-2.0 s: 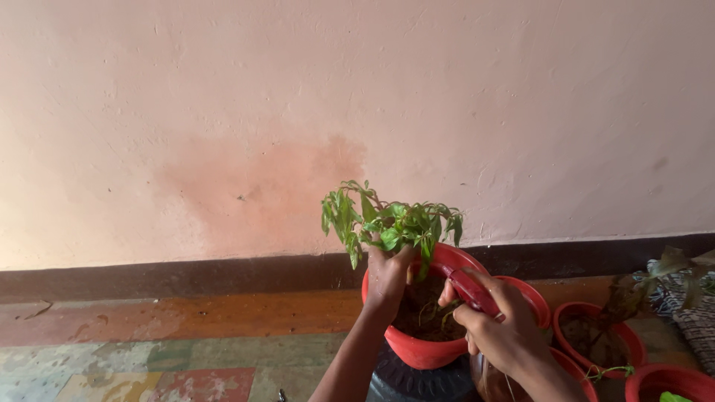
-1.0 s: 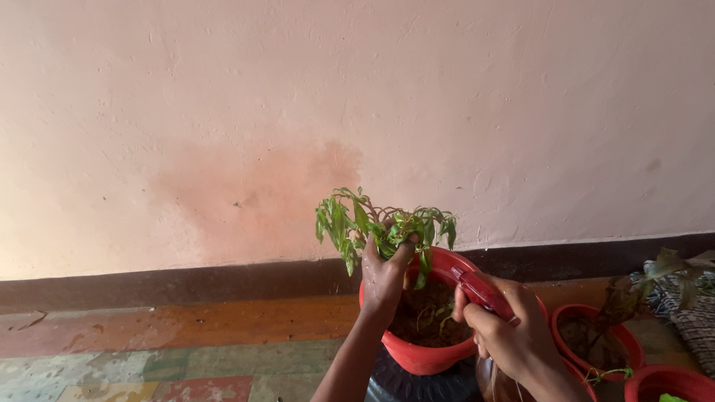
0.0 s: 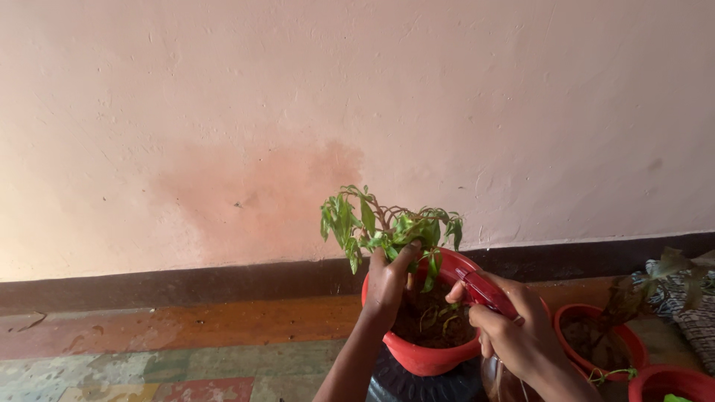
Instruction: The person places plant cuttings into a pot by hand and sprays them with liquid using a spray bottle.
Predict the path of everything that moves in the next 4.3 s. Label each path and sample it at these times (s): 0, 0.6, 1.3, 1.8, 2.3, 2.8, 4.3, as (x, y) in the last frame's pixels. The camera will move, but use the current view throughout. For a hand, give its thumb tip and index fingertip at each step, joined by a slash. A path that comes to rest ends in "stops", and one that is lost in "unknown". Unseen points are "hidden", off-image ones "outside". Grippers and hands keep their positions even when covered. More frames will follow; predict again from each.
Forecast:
amber spray bottle with red trigger head: (499, 352) (518, 357) (513, 363) (517, 365) (513, 355) (536, 360) (556, 368)
leafy plant cuttings with reddish stems: (389, 229) (419, 229) (394, 234) (412, 232) (388, 224) (398, 225) (431, 220)
red plastic pot with soil: (427, 316) (427, 316) (427, 316) (427, 316) (427, 316) (430, 315) (411, 311)
left hand: (412, 244)/(412, 241) (448, 287)/(438, 256) (417, 273)/(410, 261) (418, 273)/(414, 265) (421, 293)/(412, 274) (475, 367)/(467, 347) (481, 261)/(482, 250)
right hand: (473, 308)/(456, 300) (483, 310)/(474, 305) (480, 326)/(475, 324) (476, 327)/(478, 336) (479, 305)/(472, 309) (497, 304)/(491, 309) (520, 315)/(515, 317)

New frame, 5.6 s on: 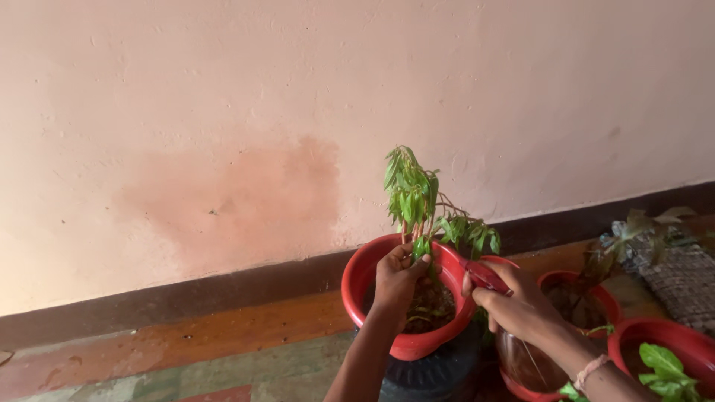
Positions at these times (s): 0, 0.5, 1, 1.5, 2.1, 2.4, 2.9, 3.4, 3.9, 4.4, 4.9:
amber spray bottle with red trigger head: (514, 336) (483, 352) (482, 340) (488, 333) (489, 335) (487, 333) (485, 324) (483, 324) (484, 330) (487, 322) (496, 323)
leafy plant cuttings with reddish stems: (425, 212) (406, 217) (410, 210) stops
left hand: (427, 256)/(428, 248) (384, 257)/(393, 253) (390, 258)/(394, 245) (402, 260)/(400, 247) (396, 249)/(402, 250) (389, 248)/(404, 250) (386, 248)/(405, 249) (399, 250)/(405, 251) (406, 256)/(403, 247) (404, 257)/(405, 249) (376, 246)/(379, 251)
right hand: (471, 291)/(467, 293) (463, 303)/(452, 295) (442, 297)/(436, 298) (452, 296)/(442, 292) (454, 301)/(446, 296) (450, 296)/(444, 295) (455, 285)/(449, 287) (453, 286)/(443, 287) (449, 298)/(443, 294) (461, 285)/(454, 282) (464, 283)/(457, 283)

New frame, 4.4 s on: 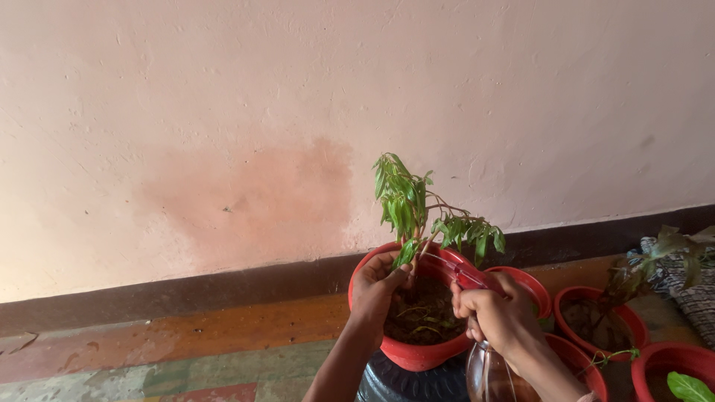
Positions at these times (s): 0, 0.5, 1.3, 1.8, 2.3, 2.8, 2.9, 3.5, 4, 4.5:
amber spray bottle with red trigger head: (489, 343) (499, 345) (493, 347) (494, 344) (498, 346) (501, 347) (502, 349) (500, 349) (502, 348) (510, 350)
leafy plant cuttings with reddish stems: (420, 212) (417, 214) (393, 226) (398, 236) (387, 244) (382, 242) (379, 245) (374, 247) (364, 243) (366, 243)
left hand: (406, 267)/(408, 258) (378, 253)/(382, 259) (366, 251)/(387, 247) (374, 256)/(398, 253) (406, 265)/(403, 252) (388, 261)/(398, 252) (386, 261)/(392, 251) (396, 265)/(392, 250) (374, 256)/(371, 257) (399, 266)/(402, 271)

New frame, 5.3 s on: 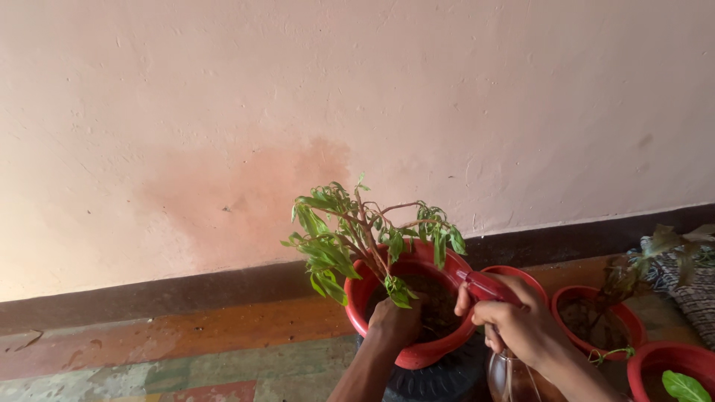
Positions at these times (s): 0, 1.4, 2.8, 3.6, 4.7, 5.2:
amber spray bottle with red trigger head: (509, 347) (496, 347) (489, 346) (468, 341) (509, 347) (508, 341)
leafy plant cuttings with reddish stems: (365, 239) (356, 238) (363, 240) (364, 240) (387, 224) (386, 217)
left hand: (415, 312)/(426, 300) (390, 263)/(390, 257) (408, 277)/(407, 274) (448, 330)/(434, 330) (450, 296)/(430, 261) (428, 247)/(435, 247)
right hand: (474, 310)/(466, 307) (456, 310)/(453, 312) (451, 304)/(440, 301) (459, 287)/(452, 284) (466, 301)/(458, 298) (468, 305)/(463, 304)

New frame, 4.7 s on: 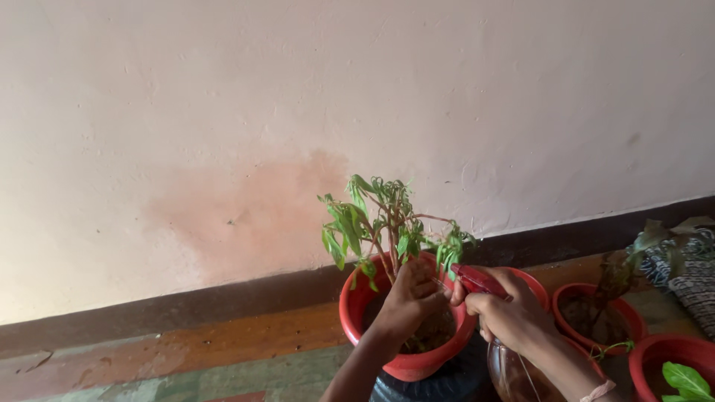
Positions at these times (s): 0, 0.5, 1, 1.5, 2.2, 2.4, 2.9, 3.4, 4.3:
amber spray bottle with red trigger head: (509, 343) (508, 337) (499, 333) (491, 339) (493, 336) (493, 336) (501, 341) (496, 335) (495, 323)
left hand: (451, 296)/(431, 264) (428, 249)/(434, 250) (399, 247)/(412, 246) (400, 247)/(409, 248) (406, 251)/(411, 251) (398, 245)/(405, 249) (398, 253)/(399, 238) (392, 242)/(397, 238) (393, 265)/(392, 253)
right hand: (466, 300)/(458, 298) (468, 303)/(463, 303) (456, 292)/(456, 297) (451, 303)/(441, 299) (454, 295)/(447, 290) (453, 296)/(449, 293) (462, 302)/(451, 301) (458, 296)/(448, 291) (454, 282)/(444, 281)

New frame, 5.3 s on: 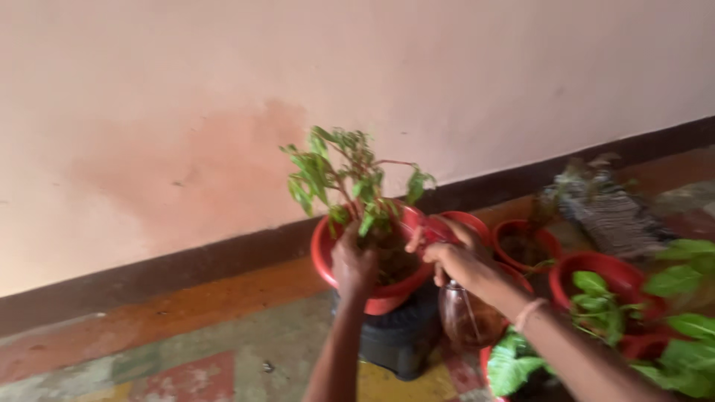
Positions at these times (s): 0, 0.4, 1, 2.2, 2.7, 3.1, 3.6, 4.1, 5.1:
amber spray bottle with red trigger head: (464, 293) (462, 285) (480, 283) (472, 273) (469, 269) (477, 265) (477, 265) (474, 267) (482, 263)
leafy plant cuttings with reddish stems: (349, 181) (362, 180) (365, 183) (362, 175) (366, 175) stops
left hand: (376, 231)/(369, 225) (385, 226)/(375, 224) (384, 237)/(375, 218) (377, 219)/(375, 216) (384, 213)/(379, 229) (376, 221)/(364, 215) (379, 221)/(360, 197) (397, 229)/(381, 205) (417, 238)/(417, 207)
right hand: (428, 252)/(416, 239) (433, 245)/(421, 242) (434, 251)/(431, 252) (430, 244)/(421, 245) (427, 238)/(418, 237) (440, 233)/(435, 236) (439, 235)/(425, 234) (438, 235)/(428, 236) (443, 234)/(436, 234)

